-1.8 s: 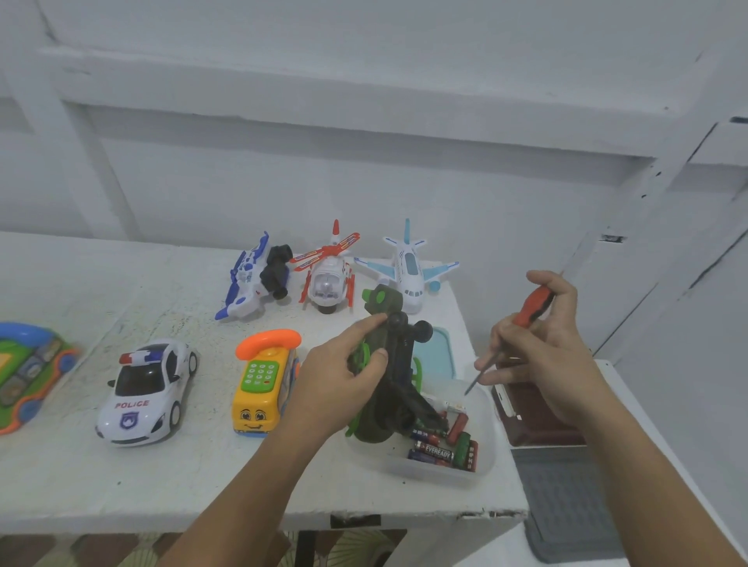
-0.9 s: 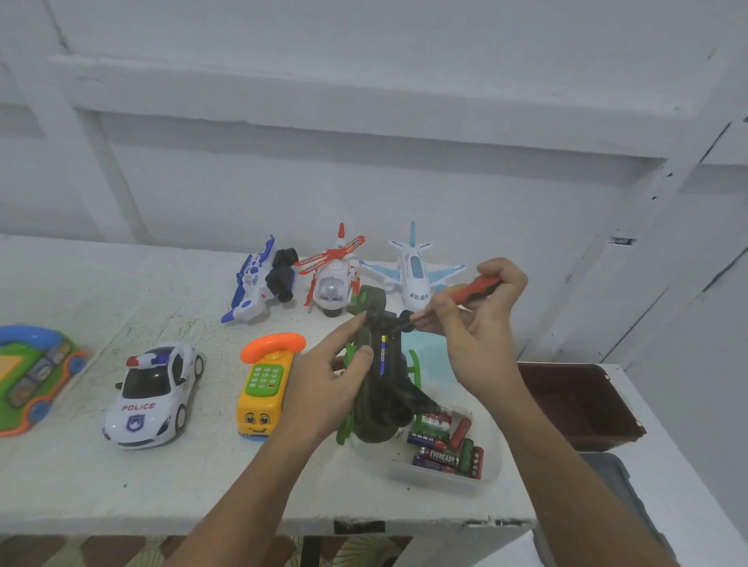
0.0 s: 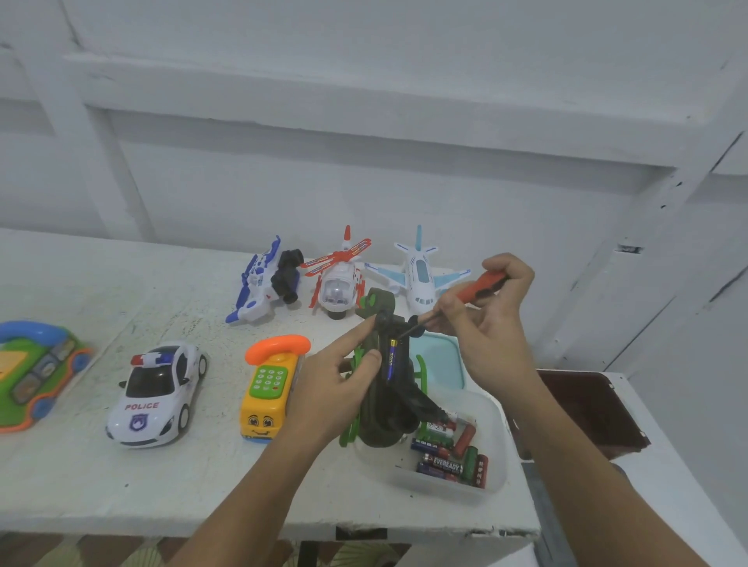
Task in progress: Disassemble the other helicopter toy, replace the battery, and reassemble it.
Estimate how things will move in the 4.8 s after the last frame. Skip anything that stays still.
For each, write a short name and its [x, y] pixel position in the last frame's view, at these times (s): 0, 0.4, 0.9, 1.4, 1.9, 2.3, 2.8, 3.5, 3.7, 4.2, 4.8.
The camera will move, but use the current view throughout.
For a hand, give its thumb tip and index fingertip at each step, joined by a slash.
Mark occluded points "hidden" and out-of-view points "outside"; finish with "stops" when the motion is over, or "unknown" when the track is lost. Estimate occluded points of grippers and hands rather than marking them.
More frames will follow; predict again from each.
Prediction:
dark green toy helicopter: [387, 381] [388, 382] [389, 382] [388, 381] [390, 382] [392, 380] [386, 373] [340, 297] [333, 283] [326, 275] [323, 273]
red-handled screwdriver: [466, 295] [465, 279] [469, 294] [457, 301] [440, 315] [457, 312] [494, 300] [467, 342] [462, 339] [464, 346] [464, 346]
blue battery: [393, 358] [403, 352] [417, 372] [416, 373] [417, 383] [427, 392] [434, 449] stops
white battery: hidden hidden hidden hidden hidden hidden hidden [398, 375] [398, 375] [398, 375] [406, 331]
left hand: [374, 348]/[380, 311] [377, 351]/[383, 310] [376, 351]/[383, 314] [376, 348]/[381, 310] [381, 349]/[389, 312] [385, 352]/[398, 317] [374, 341]/[381, 305] [312, 274]/[310, 249] [306, 261]/[299, 238] [304, 254]/[302, 226] [302, 251]/[303, 225]
right hand: [446, 293]/[475, 266] [440, 282]/[462, 247] [441, 300]/[472, 268] [428, 304]/[457, 274] [412, 321]/[432, 289] [431, 318]/[456, 287] [469, 303]/[492, 262] [467, 355]/[466, 325] [456, 345]/[463, 320] [445, 312]/[443, 307] [414, 323]/[407, 322]

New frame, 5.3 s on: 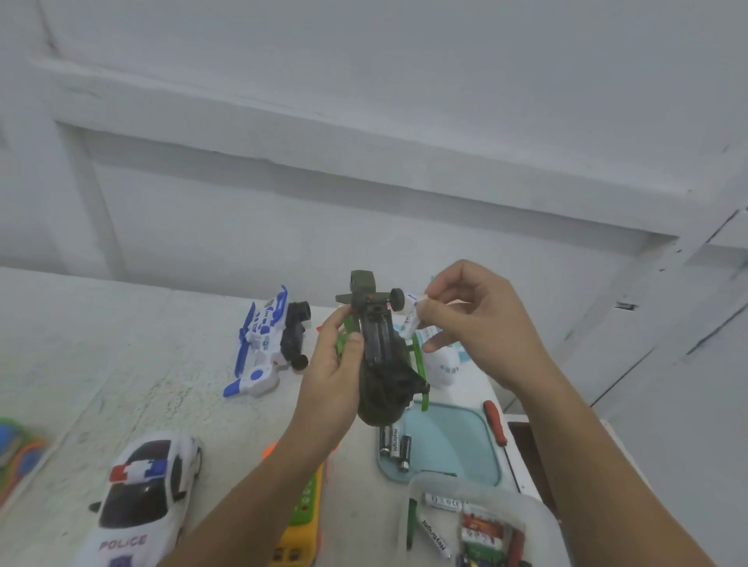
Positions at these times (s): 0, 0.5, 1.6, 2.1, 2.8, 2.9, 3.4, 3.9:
dark green toy helicopter: [381, 357] [411, 360] [436, 375] [387, 372] [394, 373] [403, 375] [415, 382] [422, 385]
white battery: [410, 320] [405, 342] [420, 359] [370, 350] [379, 352] [388, 354] hidden hidden
white battery: hidden hidden hidden [409, 396] [457, 327] [471, 309] [420, 342] [410, 362]
left hand: [356, 327]/[360, 301] [381, 333]/[387, 305] [409, 346]/[416, 317] [353, 345]/[363, 319] [362, 348]/[368, 321] [372, 348]/[385, 320] [386, 350]/[389, 317] [387, 356]/[399, 326]
right hand: [421, 307]/[429, 302] [410, 324]/[413, 326] [423, 340]/[433, 322] [409, 402]/[394, 388] [463, 339]/[455, 306] [474, 320]/[467, 295] [416, 360]/[431, 339] [419, 355]/[416, 357]

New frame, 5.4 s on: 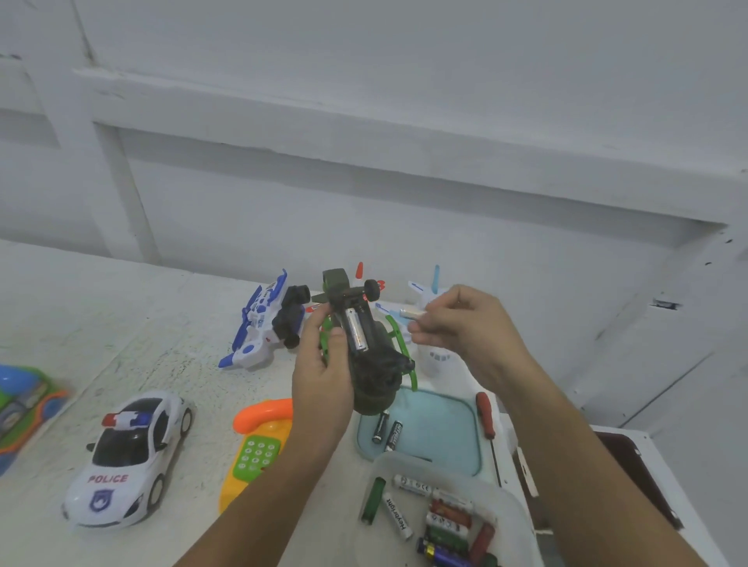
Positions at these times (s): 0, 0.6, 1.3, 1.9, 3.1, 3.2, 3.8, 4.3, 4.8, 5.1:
dark green toy helicopter: [365, 348] [379, 353] [381, 354] [396, 366] [417, 380] [419, 380] [409, 378] stops
red-handled screwdriver: [487, 423] [487, 423] [487, 423] [487, 423] [487, 423] [487, 423] [487, 423] [508, 393] [559, 287] [533, 284]
white battery: [355, 330] [371, 336] [370, 332] [379, 340] hidden hidden hidden hidden hidden hidden
white battery: [411, 313] [383, 333] [383, 331] hidden hidden hidden hidden hidden hidden hidden
left hand: [336, 324]/[340, 297] [352, 331]/[349, 296] [350, 329]/[356, 300] [363, 337]/[376, 310] [394, 344]/[398, 325] [406, 347]/[400, 322] [404, 354]/[394, 327] stops
right hand: [420, 324]/[431, 315] [372, 340]/[394, 335] [405, 373]/[406, 348] [395, 335]/[393, 312] [408, 331]/[412, 331] [409, 328]/[411, 325] [498, 356]/[495, 362] [500, 386]/[501, 382] [487, 277]/[525, 242] [475, 280]/[508, 245]

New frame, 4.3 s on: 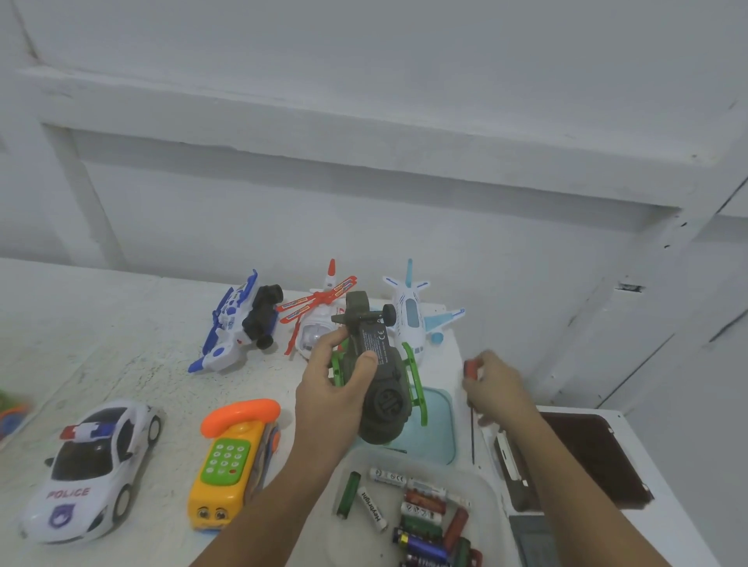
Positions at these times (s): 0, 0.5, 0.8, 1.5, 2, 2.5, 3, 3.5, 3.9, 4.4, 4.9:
red-handled screwdriver: [471, 380] [431, 264] [418, 265] [415, 267] [419, 262] [412, 258] [408, 267] [396, 274] [410, 277] [443, 276] [495, 420]
right hand: [471, 374]/[472, 370] [440, 266]/[471, 230] [429, 270]/[455, 233] [426, 272]/[455, 236] [427, 268]/[458, 232] [416, 270]/[441, 226] [410, 243]/[433, 269] [387, 243]/[431, 257] [398, 256]/[428, 255] [438, 245]/[470, 278] [492, 403]/[502, 418]

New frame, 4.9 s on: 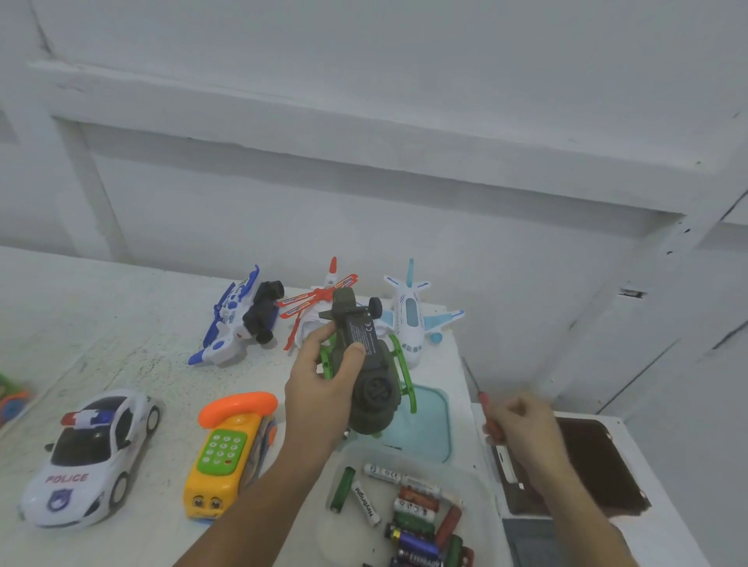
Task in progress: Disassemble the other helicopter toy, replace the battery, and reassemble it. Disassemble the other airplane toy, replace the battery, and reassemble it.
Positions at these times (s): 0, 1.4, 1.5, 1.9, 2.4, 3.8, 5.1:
dark green toy helicopter: [366, 366] [378, 365] [373, 358] [374, 328] [340, 299] [68, 296] [81, 300]
red-handled screwdriver: [491, 421] [460, 434] stops
left hand: [361, 339]/[352, 316] [366, 333]/[362, 334] [365, 325]/[360, 328] [329, 310]/[370, 305] [320, 318]/[292, 266] [25, 284]/[46, 269] [223, 294]/[224, 291]
right hand: [488, 404]/[499, 419] [407, 349]/[396, 336] [402, 341]/[393, 312] [360, 356]/[385, 304] [362, 301]/[362, 269] [52, 295]/[71, 268] [226, 299]/[256, 300]

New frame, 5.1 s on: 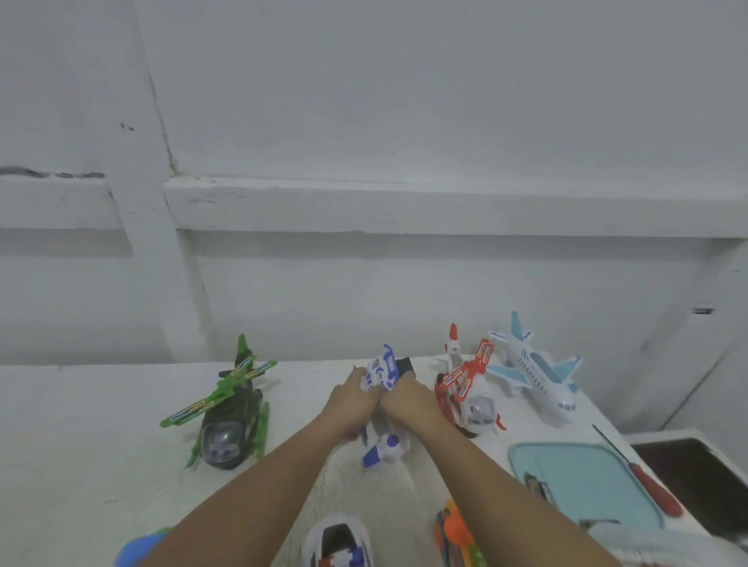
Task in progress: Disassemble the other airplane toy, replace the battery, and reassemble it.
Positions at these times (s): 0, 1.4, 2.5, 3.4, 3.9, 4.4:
red-handled screwdriver: [646, 482] [646, 482] outside outside outside outside
white and blue toy helicopter: [383, 409] [615, 438] [610, 440] [599, 441] [604, 443] [611, 446]
left hand: [381, 384]/[376, 379] [619, 443]/[577, 390] [637, 459]/[569, 401] [619, 458]/[551, 407] [624, 459]/[549, 410] [630, 463]/[559, 411]
right hand: [381, 388]/[401, 382] [692, 432]/[646, 402] outside outside outside outside

